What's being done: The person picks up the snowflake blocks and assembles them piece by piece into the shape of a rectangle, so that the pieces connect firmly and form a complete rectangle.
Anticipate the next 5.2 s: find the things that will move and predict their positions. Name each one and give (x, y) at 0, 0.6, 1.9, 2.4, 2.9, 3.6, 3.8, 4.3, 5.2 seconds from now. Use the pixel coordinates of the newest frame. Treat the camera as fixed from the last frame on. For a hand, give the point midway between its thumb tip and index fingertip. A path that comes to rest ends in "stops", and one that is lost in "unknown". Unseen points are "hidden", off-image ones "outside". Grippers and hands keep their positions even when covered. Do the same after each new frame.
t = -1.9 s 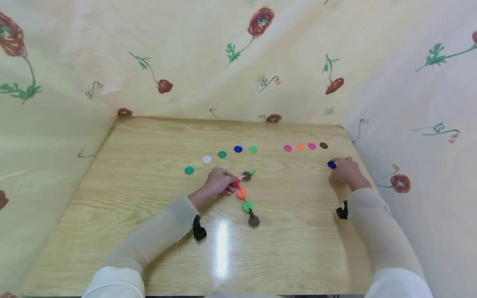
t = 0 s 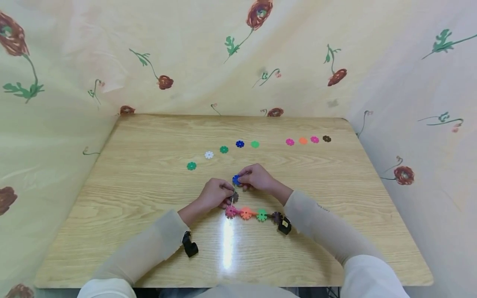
multicolored snowflake block chain: (245, 213) (245, 212) (245, 204) (245, 197) stops
light green snowflake block: (235, 189) (235, 189) (231, 182) stops
blue snowflake block: (236, 180) (236, 181) (232, 175) (229, 172) stops
light green snowflake block: (255, 144) (255, 144) (255, 144) (257, 147) (237, 170) stops
blue snowflake block: (240, 144) (240, 144) (240, 144) (240, 144) (240, 144) (240, 144) (240, 144) (240, 143) (242, 171)
left hand: (242, 192) (240, 191) (237, 174) stops
right hand: (245, 179) (245, 181) (264, 142) (263, 150) (245, 171) (241, 174) (240, 175) (250, 144) (250, 169)

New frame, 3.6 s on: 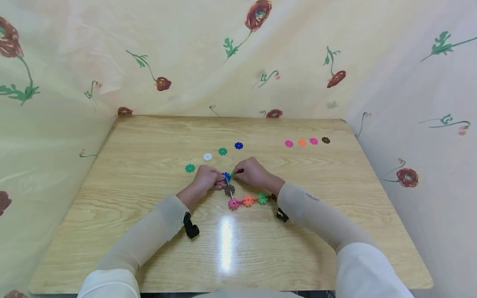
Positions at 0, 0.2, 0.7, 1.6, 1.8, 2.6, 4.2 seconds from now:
blue snowflake block: (238, 146) (238, 146) (239, 145) (241, 173) stops
right hand: (240, 177) (239, 177) (249, 146) (249, 171) stops

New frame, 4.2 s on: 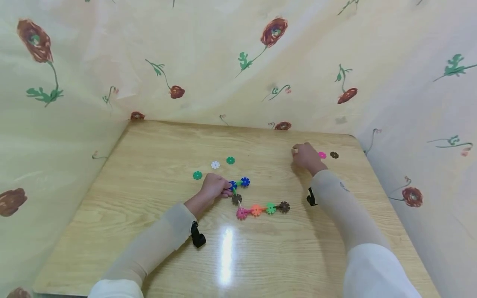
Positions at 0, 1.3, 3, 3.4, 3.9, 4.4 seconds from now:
orange snowflake block: (310, 156) (310, 156) (309, 154) (309, 159) (266, 175) (262, 178)

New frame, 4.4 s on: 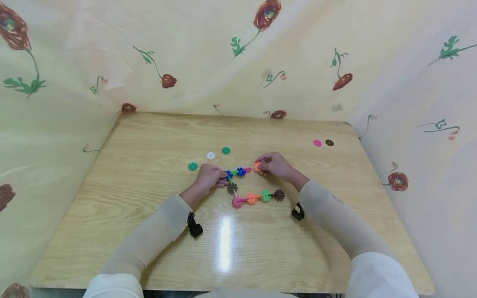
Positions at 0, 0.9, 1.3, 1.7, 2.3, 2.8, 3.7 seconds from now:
multicolored snowflake block chain: (246, 199) (246, 198) (246, 198) (246, 199) (248, 198) (245, 211) (246, 214)
light green snowflake block: (231, 182) (231, 182) (231, 182) (230, 182) (230, 183) (232, 209) (234, 213)
blue snowflake block: (229, 175) (229, 174) (229, 174) (228, 175) (227, 176) (226, 205) (226, 211)
light green snowflake block: (235, 173) (235, 173) (234, 173) (234, 173) (233, 173) (229, 198) (229, 203)
blue snowflake block: (241, 172) (241, 172) (240, 172) (240, 171) (238, 170) (232, 192) (232, 196)
pink snowflake block: (248, 170) (247, 169) (247, 170) (247, 170) (244, 168) (235, 186) (234, 190)
orange snowflake block: (258, 167) (254, 168) (253, 169) (253, 169) (250, 165) (237, 179) (237, 183)
pink snowflake block: (317, 143) (317, 143) (317, 143) (317, 143) (317, 143) (313, 144) (245, 172)
left hand: (235, 175) (235, 175) (234, 175) (234, 175) (233, 177) (231, 207) (242, 184)

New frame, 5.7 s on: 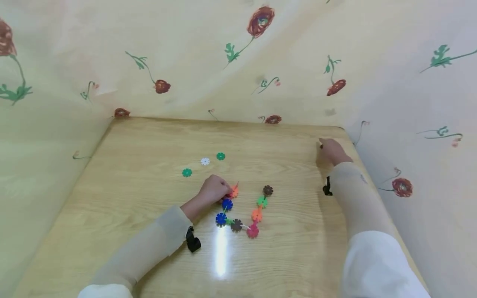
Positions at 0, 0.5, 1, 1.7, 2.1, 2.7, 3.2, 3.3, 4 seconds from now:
brown snowflake block: hidden (302, 159) (244, 178) stops

